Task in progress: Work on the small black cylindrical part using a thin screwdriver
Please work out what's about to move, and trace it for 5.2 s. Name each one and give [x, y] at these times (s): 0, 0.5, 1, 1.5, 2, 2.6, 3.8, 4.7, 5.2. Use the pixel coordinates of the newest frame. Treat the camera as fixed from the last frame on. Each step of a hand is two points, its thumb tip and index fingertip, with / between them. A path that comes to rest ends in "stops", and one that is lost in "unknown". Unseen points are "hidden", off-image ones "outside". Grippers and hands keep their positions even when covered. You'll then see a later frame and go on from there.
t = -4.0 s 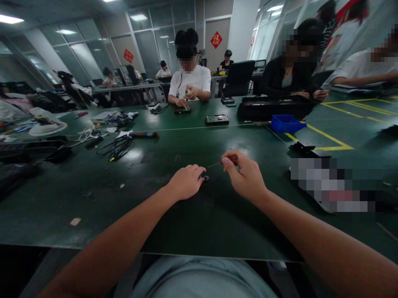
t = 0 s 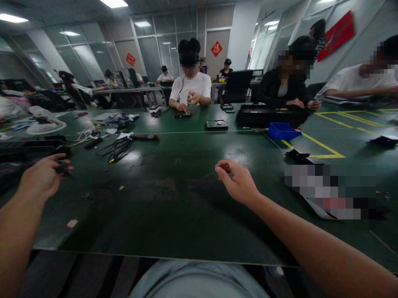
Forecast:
small black cylindrical part with silver rim: [62, 168] [175, 169] [198, 170] [198, 170] [199, 171] [197, 170] [200, 173] stops
thin screwdriver with reddish handle: [217, 171] [217, 172] [217, 173] [222, 165] [221, 165] [220, 168] [221, 166] [225, 165] [222, 167]
left hand: [68, 167]/[66, 160] [179, 167]/[180, 156] [199, 174]/[203, 160] [201, 175]/[204, 164] [203, 176]/[206, 165] [202, 175]/[205, 164] [205, 179]/[209, 169] stops
right hand: [216, 168]/[215, 170] [217, 168]/[216, 170] [217, 169]/[215, 171] [224, 163]/[222, 160] [224, 163]/[221, 161] [220, 168]/[219, 167] [224, 163]/[223, 162] [229, 156]/[226, 160] [225, 161]/[223, 163]

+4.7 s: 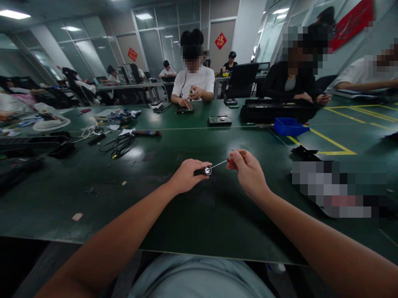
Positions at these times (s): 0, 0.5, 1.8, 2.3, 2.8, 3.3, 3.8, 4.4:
small black cylindrical part with silver rim: [203, 171] [203, 171] [202, 173] [201, 171] [200, 169] [194, 162] [195, 174] [192, 167]
left hand: [208, 177]/[213, 164] [207, 177]/[212, 166] [206, 179]/[211, 168] [205, 177]/[209, 166] [204, 175]/[207, 165] [199, 164]/[198, 157] [202, 178]/[203, 173] [200, 170]/[200, 168]
right hand: [233, 152]/[229, 156] [228, 157]/[226, 159] [226, 158]/[224, 161] [227, 159]/[224, 161] [227, 159]/[225, 161] [225, 160]/[223, 162] stops

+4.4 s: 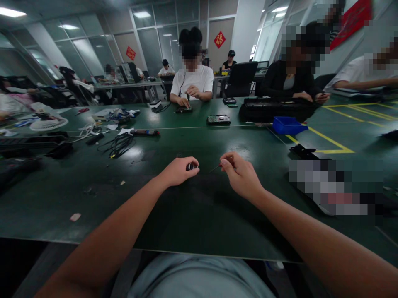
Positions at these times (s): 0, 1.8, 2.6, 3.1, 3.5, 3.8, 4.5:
small black cylindrical part with silver rim: [190, 166] hidden hidden hidden hidden [57, 162] [197, 158]

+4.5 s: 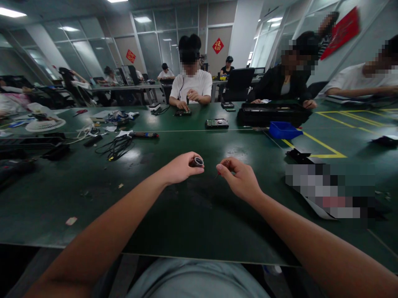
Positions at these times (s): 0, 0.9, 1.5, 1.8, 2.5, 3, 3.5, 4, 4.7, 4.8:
small black cylindrical part with silver rim: [197, 161] [196, 167] [198, 169] [198, 169] [198, 170] [198, 170] [199, 170] [201, 171] stops
thin screwdriver with reddish handle: [219, 171] [221, 164] [219, 166] [220, 165] [220, 168] [220, 169] [221, 165] [225, 163] [220, 167] [220, 167]
right hand: [217, 165]/[219, 170] [225, 161]/[222, 159] [222, 161]/[223, 166] [221, 163]/[222, 164] [226, 162]/[219, 163] [223, 164]/[217, 163] [223, 161]/[222, 162] [230, 153]/[228, 160] [223, 162]/[221, 165] [223, 163]/[220, 165]

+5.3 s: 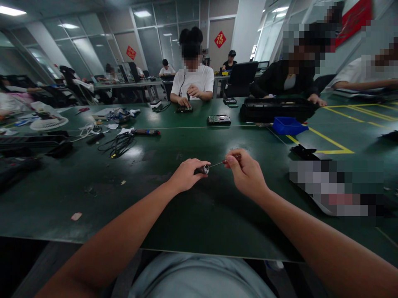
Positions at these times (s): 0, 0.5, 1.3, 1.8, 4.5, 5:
left hand: [206, 175]/[211, 164] [205, 177]/[211, 167] [206, 171]/[205, 162] [211, 175]/[208, 172] unknown

